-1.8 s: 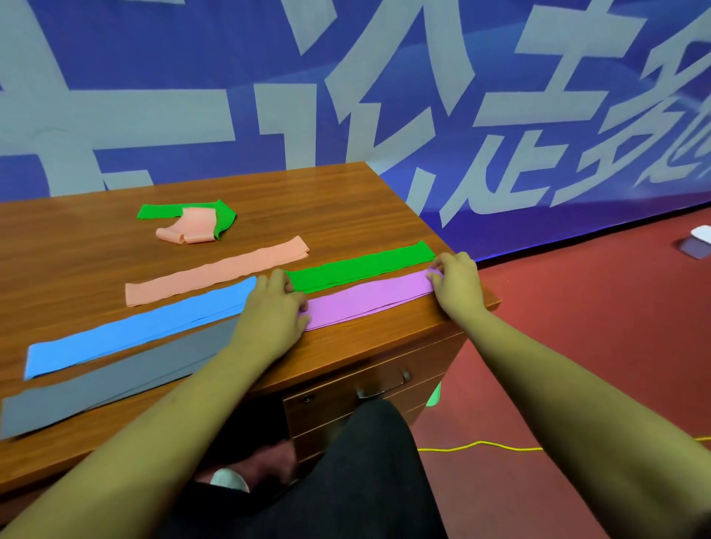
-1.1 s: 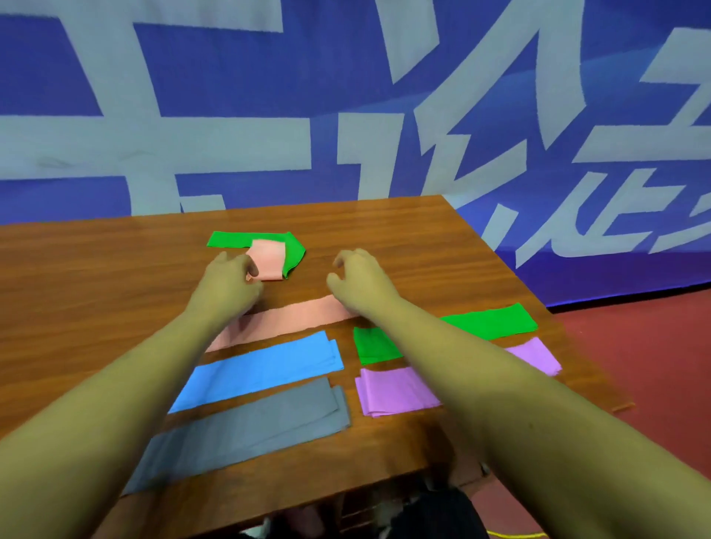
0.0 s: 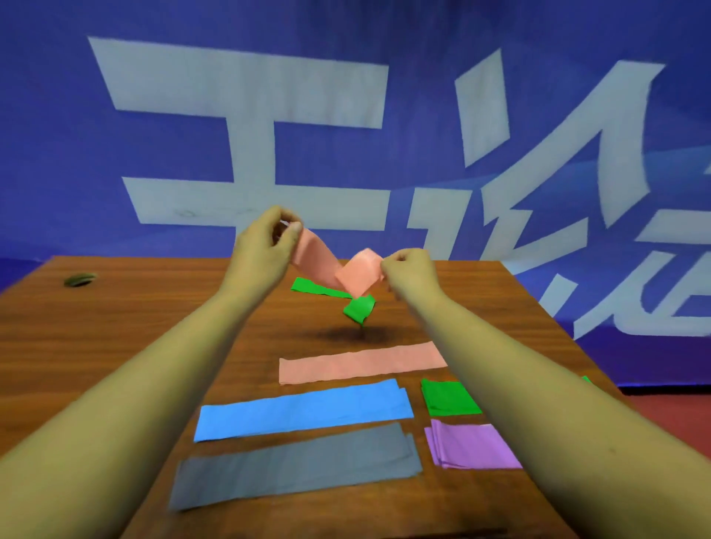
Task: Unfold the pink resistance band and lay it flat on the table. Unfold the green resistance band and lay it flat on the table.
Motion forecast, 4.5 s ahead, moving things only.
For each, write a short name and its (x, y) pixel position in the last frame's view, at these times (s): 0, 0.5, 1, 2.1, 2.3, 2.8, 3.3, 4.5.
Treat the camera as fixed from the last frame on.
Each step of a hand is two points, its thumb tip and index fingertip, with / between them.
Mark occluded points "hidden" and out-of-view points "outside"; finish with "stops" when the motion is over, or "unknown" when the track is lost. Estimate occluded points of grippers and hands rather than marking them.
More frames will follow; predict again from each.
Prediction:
pink resistance band: (339, 270) (351, 335) (414, 302) (351, 353) (362, 354) (367, 363) (361, 363) (376, 362)
green resistance band: (339, 295) (339, 295) (339, 295) (339, 295) (339, 295) (339, 295) (339, 295) (349, 276)
left hand: (298, 223)/(301, 227) (366, 204)/(371, 197) (370, 216)/(378, 227) (246, 338)/(261, 338) (268, 342)/(272, 347) (282, 359)/(284, 357) (281, 361)/(273, 353) (356, 253)/(354, 260)
right hand: (389, 270)/(384, 279) (371, 253)/(364, 257) (392, 261)/(393, 268) (428, 346)/(426, 339) (439, 338)/(443, 328) (436, 347)/(445, 345) (433, 347)/(435, 338) (373, 263)/(371, 258)

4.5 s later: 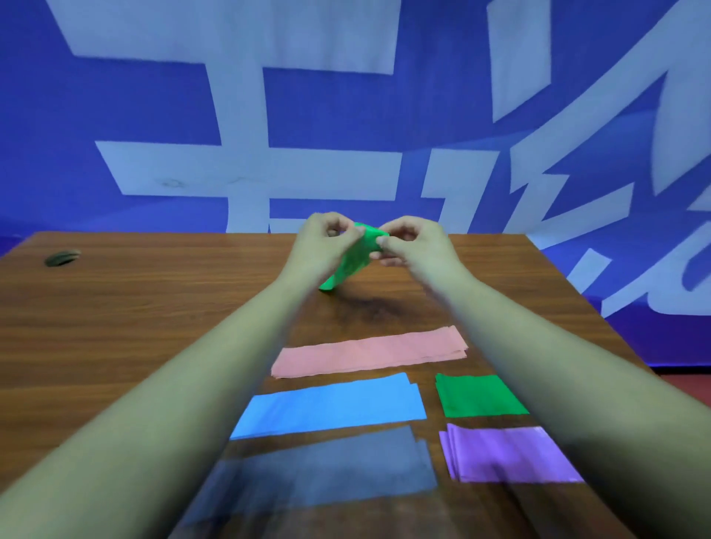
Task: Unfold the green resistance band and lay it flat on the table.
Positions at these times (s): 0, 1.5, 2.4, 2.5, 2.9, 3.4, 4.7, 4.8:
green resistance band: (353, 255) (441, 426) (568, 413) (567, 405) (573, 417) (562, 412) (623, 458) (623, 458)
left hand: (361, 228)/(357, 237) (473, 236)/(443, 238) (484, 428)/(469, 424) (466, 414)/(461, 413) (451, 381)/(450, 372) (443, 387)/(448, 371) (490, 482)/(478, 424) (488, 484)/(477, 428)
right hand: (381, 240)/(378, 235) (474, 215)/(469, 220) (627, 330)/(626, 333) (638, 346)/(636, 348) (630, 371)/(639, 376) (626, 381)/(637, 386) (576, 481)/(551, 432) (579, 484)/(552, 436)

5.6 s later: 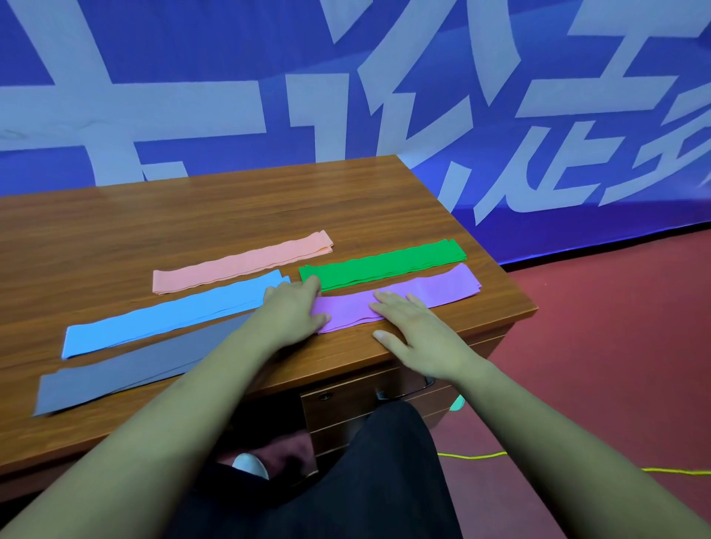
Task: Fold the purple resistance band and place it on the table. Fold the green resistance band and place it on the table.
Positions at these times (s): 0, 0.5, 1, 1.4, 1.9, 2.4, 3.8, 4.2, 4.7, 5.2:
purple resistance band stack: (372, 304) (356, 295) (380, 284) (393, 270) (404, 270) (406, 284) (400, 307) (393, 300) stops
green resistance band: (382, 266) (382, 266) (382, 266) (382, 266) (382, 266) (382, 266) (382, 266) (382, 266) (360, 266) (355, 264)
left hand: (329, 311)/(315, 298) (352, 273)/(342, 272) (373, 294)/(377, 284) (399, 297)/(387, 265) (411, 306)/(397, 265) (391, 308)/(380, 274) (381, 330)/(379, 298) (356, 284)/(350, 276) (325, 277)/(310, 262) (312, 273)/(310, 267)
right hand: (377, 330)/(371, 300) (368, 273)/(351, 286) (382, 288)/(380, 284) (408, 268)/(406, 264) (400, 259)/(401, 252) (415, 267)/(421, 258) (423, 297)/(431, 277) (417, 270)/(415, 263) (377, 273)/(367, 275) (372, 270)/(368, 277)

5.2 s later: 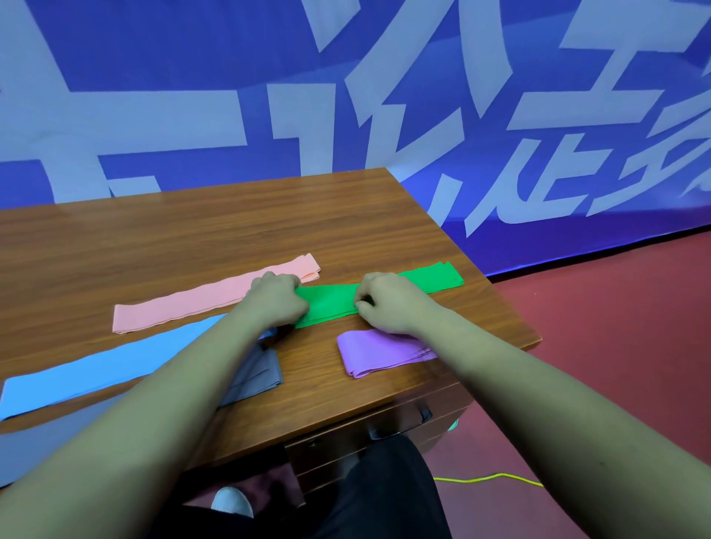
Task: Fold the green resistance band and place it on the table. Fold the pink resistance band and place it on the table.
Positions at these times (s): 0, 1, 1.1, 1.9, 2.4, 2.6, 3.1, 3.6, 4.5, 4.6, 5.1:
pink resistance band: (217, 295) (217, 295) (217, 295) (217, 295) (217, 295) (217, 295) (217, 295) (190, 301) (205, 274) (211, 272) (259, 256)
green resistance band: (344, 299) (386, 253) (393, 251) (402, 271) (403, 279) stops
left hand: (297, 305)/(294, 297) (385, 285)/(375, 249) (387, 281)/(378, 252) (382, 294)/(373, 259) (381, 296)/(378, 275) (384, 297)/(378, 274) (186, 285)/(181, 276) (138, 309)/(113, 315) (196, 284)/(182, 258) (204, 285)/(183, 252) (242, 281)/(233, 256)
right hand: (364, 302)/(359, 308) (388, 247)/(382, 244) (399, 243)/(393, 241) (423, 255)/(431, 252) (427, 271)/(437, 259) (428, 273)/(432, 262) (279, 254)/(278, 241) (205, 302)/(211, 304) (196, 264)/(196, 262) (209, 268)/(208, 261) (266, 236)/(268, 231)

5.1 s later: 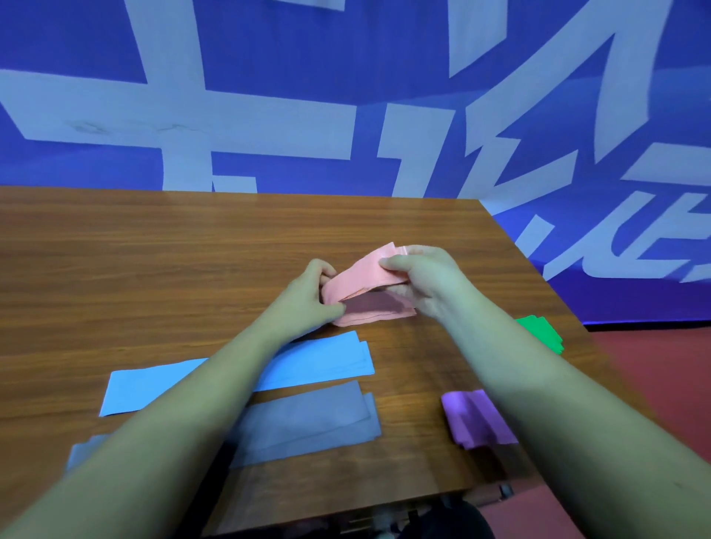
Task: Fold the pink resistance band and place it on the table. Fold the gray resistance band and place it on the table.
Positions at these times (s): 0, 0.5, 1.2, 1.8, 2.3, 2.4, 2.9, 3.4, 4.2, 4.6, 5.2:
pink resistance band: (364, 283) (358, 299) (340, 328) stops
gray resistance band stack: (289, 426) (289, 426) (289, 426) (192, 460) (179, 474) (183, 470) (165, 461) (204, 453) (249, 448) (266, 450) (266, 450)
left hand: (345, 308)/(338, 279) (326, 315)/(329, 289) (252, 343)/(251, 337) (109, 463)/(56, 458) (114, 459)/(80, 458) (123, 466)/(93, 455) (212, 463)/(195, 427) (241, 487)/(220, 387) (240, 474)/(230, 408) (247, 472)/(239, 401) (238, 470)/(244, 432)
right hand: (379, 266)/(381, 260) (383, 291)/(384, 288) (310, 345)/(311, 332) (212, 480)/(215, 442) (221, 482)/(218, 440) (223, 481)/(218, 440) (201, 411)/(205, 426) (219, 412)/(219, 404) (286, 412)/(292, 388) (316, 404)/(309, 369) (324, 408)/(321, 376)

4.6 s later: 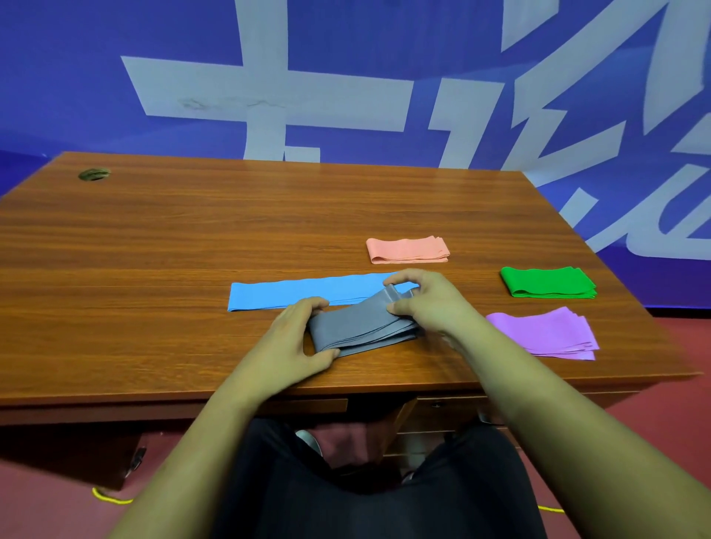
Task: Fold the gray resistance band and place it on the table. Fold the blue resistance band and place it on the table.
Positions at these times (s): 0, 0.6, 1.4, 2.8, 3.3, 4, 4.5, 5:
blue resistance band stack: (324, 290) (324, 290) (312, 291) (321, 259) (343, 248) (373, 275) (371, 283) (369, 284)
left hand: (336, 352)/(329, 304) (332, 348)/(336, 321) (236, 297)/(235, 287) (317, 270)/(304, 241) (342, 277)/(339, 245) (339, 285)/(347, 256) (340, 299)/(346, 268) (342, 300)/(344, 273)
right hand: (387, 308)/(382, 283) (392, 315)/(388, 293) (336, 288)/(325, 281) (316, 256)/(312, 254) (351, 235)/(346, 230) (408, 271)/(415, 269) (410, 281)/(415, 282) (409, 288)/(410, 275)

